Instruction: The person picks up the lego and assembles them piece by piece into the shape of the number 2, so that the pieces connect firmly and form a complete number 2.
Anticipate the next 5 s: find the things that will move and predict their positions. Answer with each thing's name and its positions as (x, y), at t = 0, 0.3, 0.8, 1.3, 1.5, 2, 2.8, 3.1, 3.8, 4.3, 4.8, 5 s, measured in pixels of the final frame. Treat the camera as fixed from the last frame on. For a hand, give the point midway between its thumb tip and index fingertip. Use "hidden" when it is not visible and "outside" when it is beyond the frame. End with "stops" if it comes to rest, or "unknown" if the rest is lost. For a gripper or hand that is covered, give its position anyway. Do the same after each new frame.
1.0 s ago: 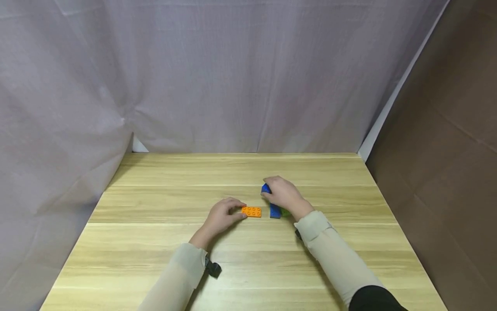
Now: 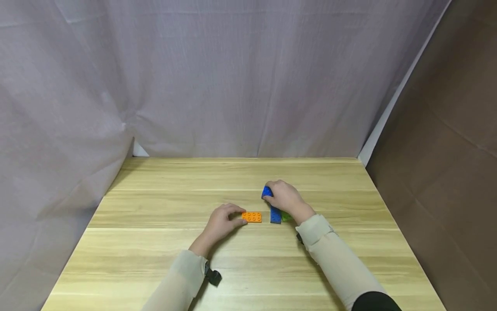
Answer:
orange flat lego plate: (252, 217) (252, 217) (251, 217) (249, 221) (249, 223) (246, 226) (242, 225) hidden hidden hidden hidden hidden
blue square lego brick: (267, 193) (266, 190) (262, 190) (254, 205) (251, 211) (247, 215) (247, 217) (246, 218) stops
right hand: (273, 192) (270, 190) (267, 190) (258, 206) (255, 211) (252, 215) (252, 218) stops

